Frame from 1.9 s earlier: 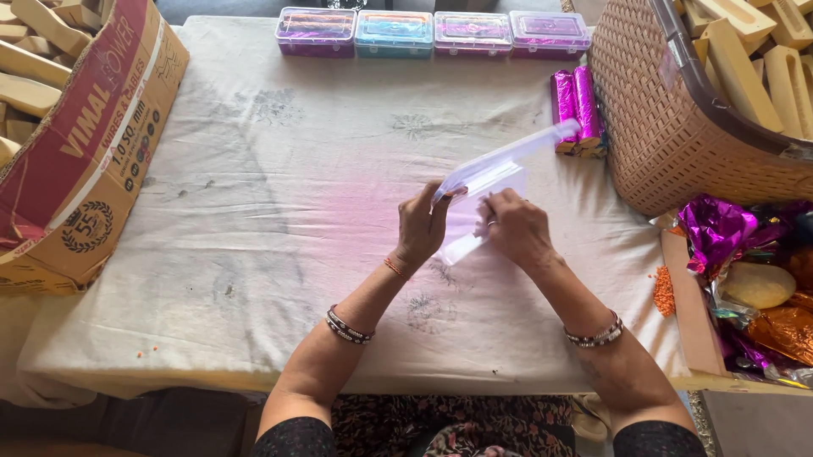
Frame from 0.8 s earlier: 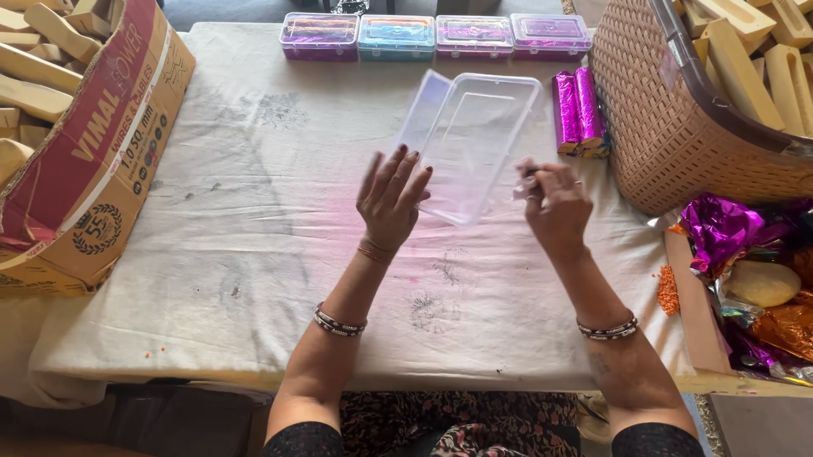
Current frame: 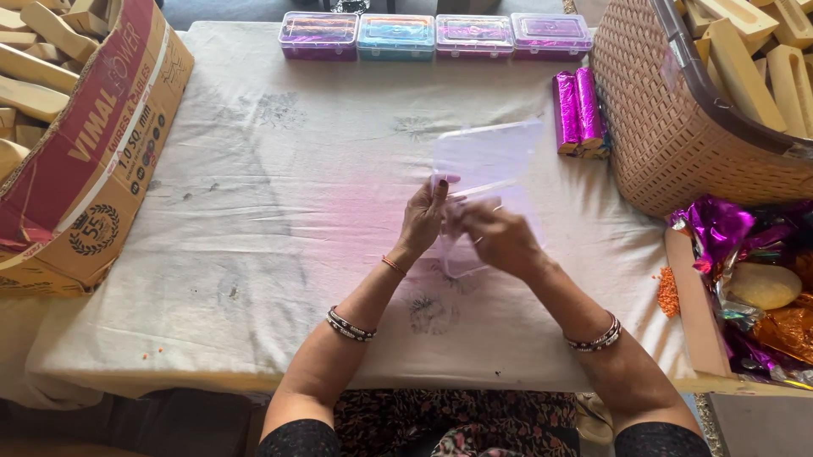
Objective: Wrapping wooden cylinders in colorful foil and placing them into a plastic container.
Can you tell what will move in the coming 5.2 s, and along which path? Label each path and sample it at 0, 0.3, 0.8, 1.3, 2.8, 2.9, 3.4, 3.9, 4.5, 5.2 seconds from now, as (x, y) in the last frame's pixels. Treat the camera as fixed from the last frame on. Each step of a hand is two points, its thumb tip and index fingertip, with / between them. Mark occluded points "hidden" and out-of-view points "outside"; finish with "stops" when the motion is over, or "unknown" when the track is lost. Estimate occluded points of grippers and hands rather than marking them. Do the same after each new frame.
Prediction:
clear plastic hinged container: (490, 188) (497, 194) (479, 189) (528, 203) (501, 230) (505, 227) (501, 212) (491, 220) (479, 212) (470, 162)
small pale pink cloth: (455, 221) (500, 197) (481, 218) (474, 196) (496, 183) (518, 171) (478, 208) (504, 190) (484, 196) (572, 177)
left hand: (436, 180)/(454, 180) (458, 191)/(464, 178) (428, 178)/(443, 181) (473, 220)/(467, 172) (454, 190)/(478, 182) (455, 190)/(479, 179) (441, 186)/(464, 172) (450, 185)/(470, 177) (456, 193)/(466, 179) (463, 203)/(477, 188)
right hand: (469, 214)/(466, 217) (501, 198)/(504, 198) (475, 252)/(469, 252) (479, 209)/(474, 198) (498, 192)/(495, 183) (514, 180)/(513, 170) (458, 234)/(451, 226) (499, 193)/(498, 187) (500, 203)/(497, 201) (578, 183)/(577, 170)

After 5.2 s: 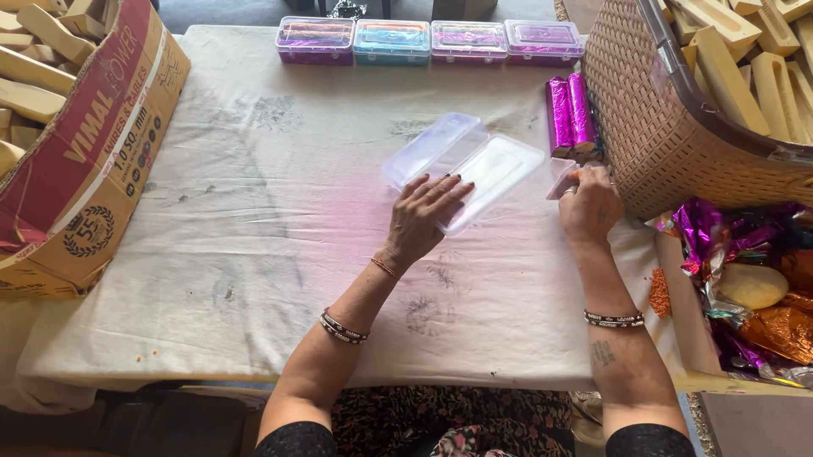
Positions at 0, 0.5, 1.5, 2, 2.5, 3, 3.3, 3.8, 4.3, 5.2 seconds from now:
clear plastic hinged container: (466, 165) (445, 169) (482, 192) (463, 209) (449, 206) (458, 203) stops
small pale pink cloth: (567, 180) (577, 181) (572, 213) (588, 217) stops
magenta foil-wrapped cylinder: (581, 112) (581, 112) (581, 112) (581, 112) (581, 112) (581, 112) (579, 104) (582, 112) (524, 146) (479, 191)
left hand: (460, 205)/(473, 191) (391, 163)/(404, 156) (440, 205)/(411, 152) (427, 188)/(398, 151) (414, 175)/(374, 154) (421, 186)/(403, 157) (413, 181)/(391, 150) (413, 181)/(395, 150) (415, 184)/(400, 151) (443, 193)/(442, 175)
right hand: (573, 186)/(571, 173) (505, 188)/(507, 171) (596, 188)/(590, 178) (501, 197)/(516, 169) (495, 213)/(491, 196) (531, 174)/(537, 172) (581, 140)/(589, 130) (584, 140)/(601, 129) (586, 161)/(571, 162) (540, 172)/(517, 180)

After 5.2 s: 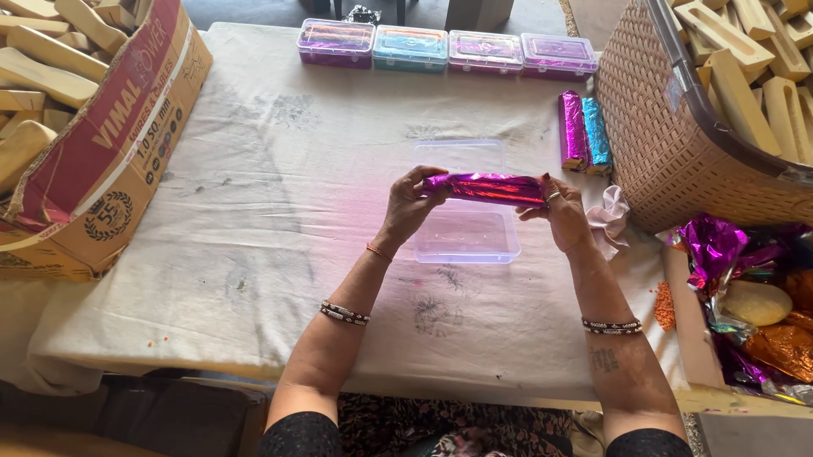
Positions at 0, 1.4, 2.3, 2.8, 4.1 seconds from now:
magenta foil-wrapped cylinder: (486, 189) (479, 188) (475, 222) (469, 242) (463, 245)
left hand: (450, 192)/(449, 174) (449, 189)/(442, 178) (446, 201)/(437, 201) (439, 203)/(433, 178) (436, 198)/(438, 178)
right hand: (546, 176)/(523, 183) (523, 195)/(521, 176) (514, 218)/(510, 204) (503, 246)/(506, 234) (500, 245)/(502, 239)

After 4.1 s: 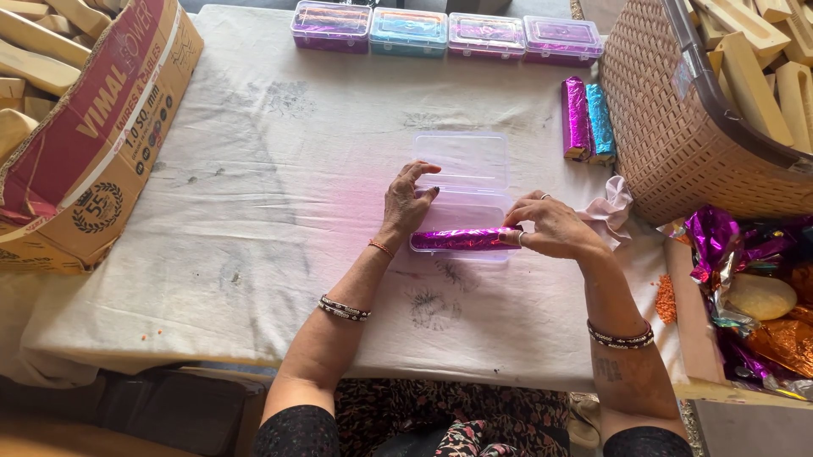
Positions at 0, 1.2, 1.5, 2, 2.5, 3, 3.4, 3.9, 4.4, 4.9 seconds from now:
magenta foil-wrapped cylinder: (575, 117) (575, 117) (575, 117) (575, 117) (575, 117) (571, 111) (552, 127) (539, 159) (544, 162) (554, 161)
left hand: (437, 190)/(439, 169) (420, 188)/(436, 165) (420, 189)/(436, 167) (422, 189)/(437, 167) (418, 173)/(411, 161) stops
right hand: (503, 239)/(504, 232) (499, 233)/(504, 226) (495, 242)/(501, 228) (486, 243)/(489, 225) (560, 150)/(566, 146) (564, 141)/(584, 138) (552, 159)/(570, 150) (545, 190)/(564, 178) (566, 180)/(572, 180) (560, 191)/(577, 171)

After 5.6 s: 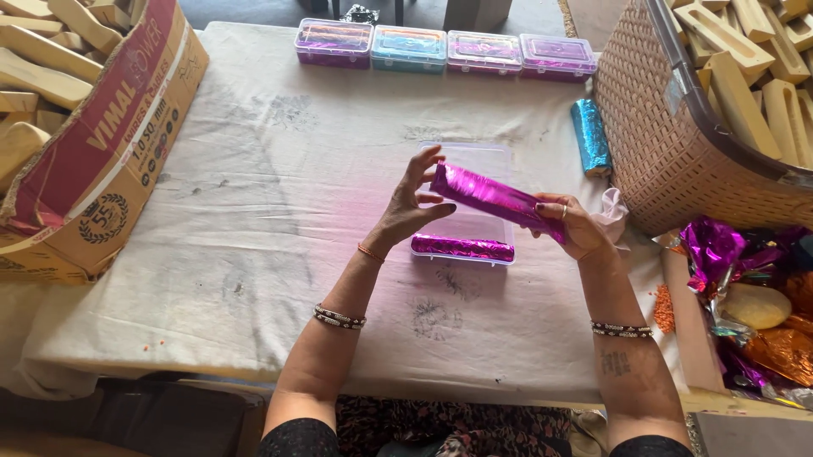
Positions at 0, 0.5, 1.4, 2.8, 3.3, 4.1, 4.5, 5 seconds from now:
magenta foil-wrapped cylinder: (498, 201) (491, 205) (480, 201) (471, 220) (466, 225) (463, 229) (455, 227) (456, 229)
left hand: (455, 205)/(437, 147) (453, 202)/(452, 189) (449, 196)/(444, 183) (436, 216)/(439, 211) (435, 217)/(433, 216) (433, 206)/(435, 198) (425, 189)/(406, 161) (427, 193)/(423, 164)
right hand: (542, 206)/(523, 201) (529, 203)/(513, 197) (523, 195)/(516, 180) (506, 214)/(509, 210) (498, 224)/(505, 226) (491, 229)/(499, 202) (449, 265)/(462, 205) (454, 272)/(458, 217)

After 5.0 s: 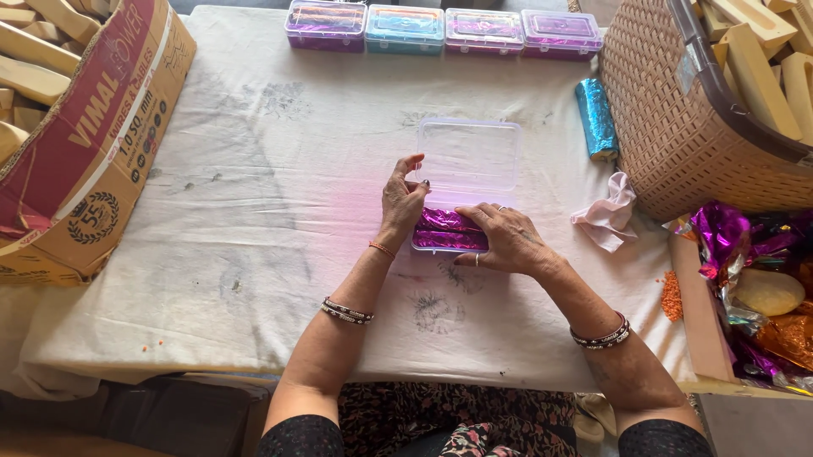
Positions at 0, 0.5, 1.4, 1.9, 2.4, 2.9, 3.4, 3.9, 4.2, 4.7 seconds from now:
blue foil-wrapped cylinder: (596, 119) (596, 119) (590, 111) (588, 109) (586, 122) (564, 131) (485, 187) (480, 187) (471, 180) (481, 175)
left hand: (427, 183)/(421, 154) (418, 172)/(405, 154) (421, 168)/(408, 153) (422, 169)/(408, 152) (423, 169)/(407, 150) (420, 169)/(405, 148) (441, 192)/(420, 128) (440, 185)/(440, 169) (428, 169)/(428, 160) (442, 181)/(434, 166)
right hand: (456, 265)/(459, 209) (540, 165)/(549, 158) (586, 145)/(612, 120) (581, 145)/(602, 122) (581, 154)/(597, 137) (599, 160)/(597, 159) (544, 185)/(530, 179) (542, 176)/(522, 173) (519, 204)/(515, 169) (524, 189)/(527, 159)

